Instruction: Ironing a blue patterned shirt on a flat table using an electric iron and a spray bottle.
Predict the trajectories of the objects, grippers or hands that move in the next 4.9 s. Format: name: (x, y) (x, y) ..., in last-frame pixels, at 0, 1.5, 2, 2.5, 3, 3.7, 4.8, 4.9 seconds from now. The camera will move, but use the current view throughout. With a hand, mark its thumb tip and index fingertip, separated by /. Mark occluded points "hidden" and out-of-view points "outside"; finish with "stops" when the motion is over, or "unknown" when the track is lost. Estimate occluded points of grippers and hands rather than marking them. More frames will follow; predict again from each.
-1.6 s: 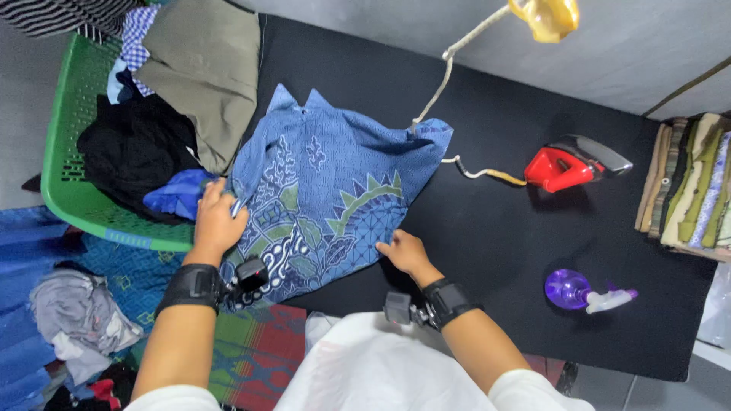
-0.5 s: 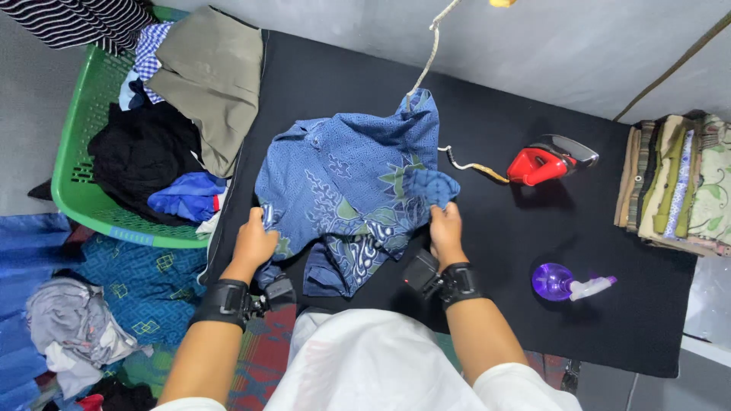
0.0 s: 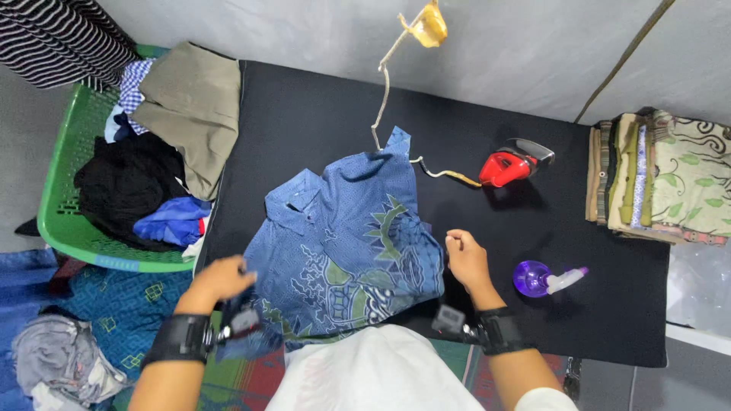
blue patterned shirt: (340, 245) (353, 265) (334, 245) (346, 219) (333, 214) (339, 231) stops
left hand: (253, 277)/(242, 270) (338, 214)/(321, 191) (281, 159)/(274, 158) (270, 146)/(240, 119) (256, 257)/(227, 245) (243, 269)/(241, 269) (252, 264)/(253, 261) (253, 263)/(254, 262)
right hand: (447, 237)/(448, 234) (440, 274)/(437, 273) (433, 273)/(439, 271) (484, 224)/(496, 216) (405, 257)/(418, 261) (421, 271)/(424, 268) (421, 277)/(416, 267) (433, 283)/(430, 271)

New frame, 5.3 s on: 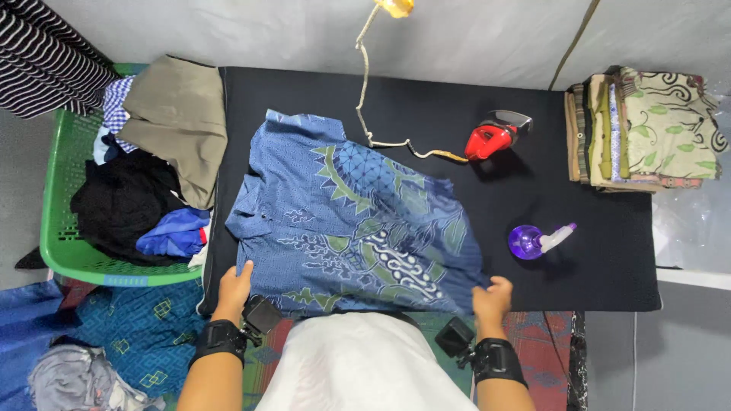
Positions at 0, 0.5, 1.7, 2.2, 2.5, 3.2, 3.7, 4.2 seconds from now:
left hand: (251, 263)/(250, 270) (237, 291)/(232, 291) (262, 124)/(255, 127) (265, 114)/(256, 119) (283, 115)/(260, 129) (263, 123)/(237, 112) (218, 211)/(205, 211) (225, 236)/(217, 243)
right hand: (475, 284)/(496, 279) (465, 287)/(480, 278) (443, 205)/(443, 201) (488, 191)/(494, 190) (475, 196)/(488, 193) (489, 199)/(501, 202) (478, 236)/(489, 239) (470, 255)/(484, 257)

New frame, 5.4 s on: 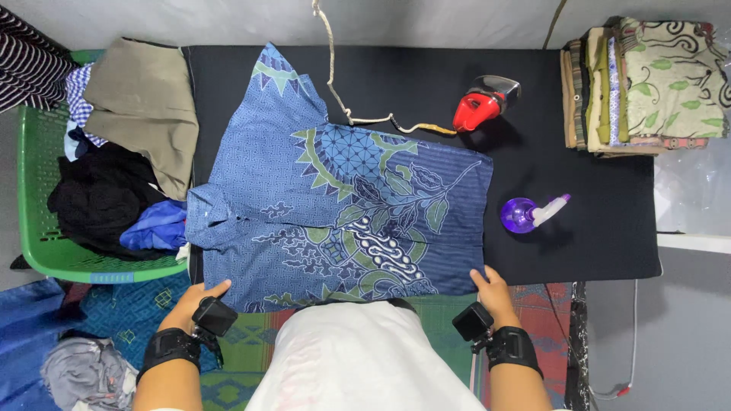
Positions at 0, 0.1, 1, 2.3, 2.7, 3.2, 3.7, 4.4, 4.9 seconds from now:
blue patterned shirt: (340, 205) (340, 206) (336, 208) (346, 211) (352, 212) (352, 211) (344, 214) (345, 209) (350, 217)
left hand: (229, 284)/(232, 288) (236, 292)/(235, 296) (211, 295)/(197, 295) (273, 143)/(255, 124) (252, 131)/(242, 128) (354, 192)/(351, 161) (338, 236)/(334, 195) (329, 247)/(323, 211) (331, 250)/(325, 217)
right hand: (470, 274)/(472, 268) (466, 273)/(470, 262) (476, 272)/(483, 276) (442, 188)/(449, 171) (446, 181)/(468, 160) (475, 204)/(499, 196) (460, 241)/(475, 236) (464, 222)/(476, 219) (492, 191)/(510, 181)

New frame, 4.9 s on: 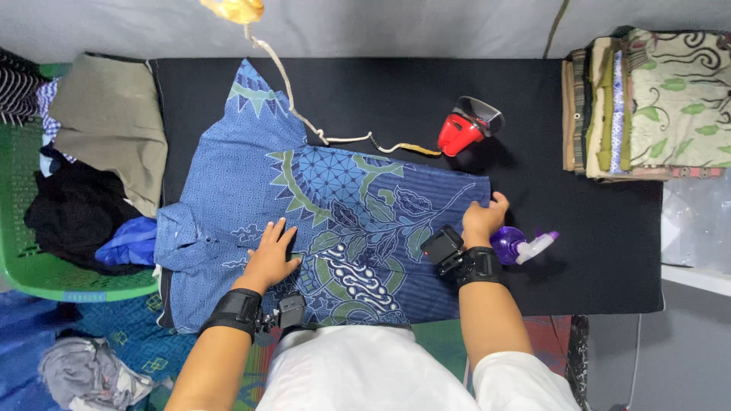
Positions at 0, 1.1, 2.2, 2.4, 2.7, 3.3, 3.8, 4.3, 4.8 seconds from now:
blue patterned shirt: (322, 228) (326, 230) (305, 218) (305, 218) (318, 216) (317, 206) stops
purple spray bottle: (519, 245) (519, 245) (508, 235) (505, 233) (422, 244) (326, 233) (327, 234) (323, 241) (306, 237)
left hand: (299, 264)/(294, 228) (345, 215)/(344, 176) (277, 276)/(261, 244) (258, 269)/(249, 252) (189, 239)/(190, 237) (210, 216)/(202, 216) (216, 214)/(191, 202) (219, 217)/(191, 188) (203, 219)/(170, 191)
right hand: (474, 203)/(494, 194) (440, 260)/(457, 237) (504, 225)/(541, 213) (504, 221)/(536, 209) (414, 231)/(434, 209) (320, 227)/(330, 205) (322, 230)/(333, 212) (320, 235)/(328, 213) (302, 240)/(295, 216)

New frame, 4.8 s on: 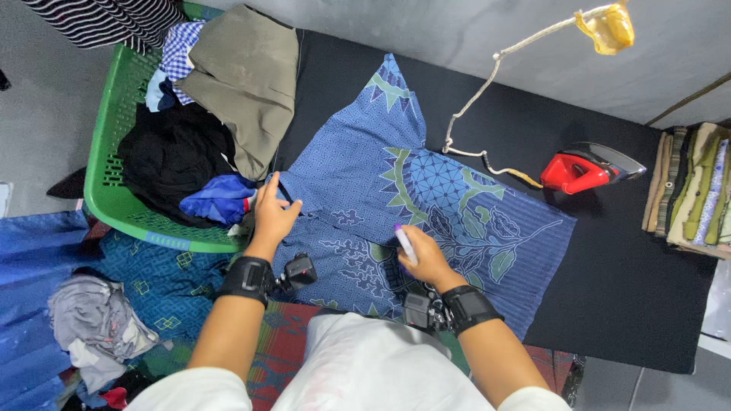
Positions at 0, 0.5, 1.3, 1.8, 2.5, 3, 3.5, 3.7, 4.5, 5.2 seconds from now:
purple spray bottle: (407, 251) (437, 259) (530, 325) (588, 314) (634, 306) stops
red electric iron: (587, 170) (587, 170) (587, 170) (587, 170) (587, 170) (587, 170) (590, 174) (571, 208) (525, 277) (544, 268)
left hand: (301, 208)/(278, 174) (296, 230)/(278, 214) (415, 255)/(402, 238) (436, 262)/(425, 247) (407, 255)/(392, 232) (402, 259)/(389, 236) (403, 264)/(389, 239) (405, 264)/(391, 236) (410, 264)/(390, 237) (414, 265)/(396, 237)
right hand: (401, 253)/(399, 229) (430, 256)/(432, 240) (527, 317)/(529, 304) (587, 296)/(612, 296) (621, 299)/(680, 303) (575, 228)/(599, 213) (581, 178)/(583, 176) (585, 199)/(579, 200) (541, 275)/(537, 264) (565, 264)/(563, 255)

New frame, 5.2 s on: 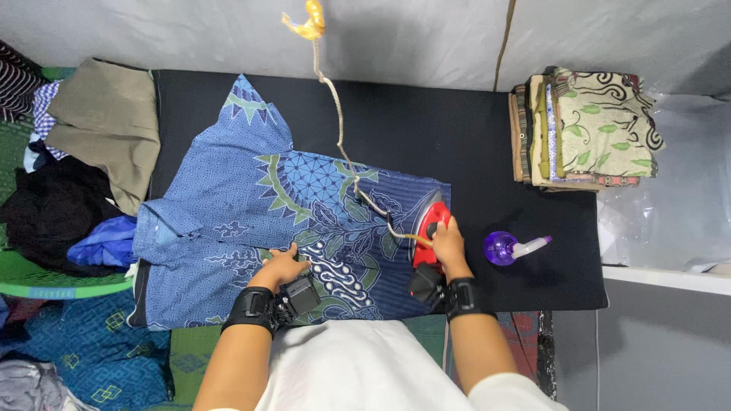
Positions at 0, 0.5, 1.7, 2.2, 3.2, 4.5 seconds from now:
red electric iron: (431, 232) (428, 240) (421, 215) (409, 247) (408, 219) (343, 200)
left hand: (312, 262)/(294, 242) (309, 260)/(292, 240) (305, 265)/(291, 246) (273, 262)/(262, 240) (275, 275)/(249, 238) (274, 278)/(255, 241)
right hand: (441, 222)/(442, 215) (440, 232)/(440, 226) (430, 208)/(429, 201) (417, 237)/(413, 229) (413, 211)/(417, 201) (342, 192)/(339, 181)

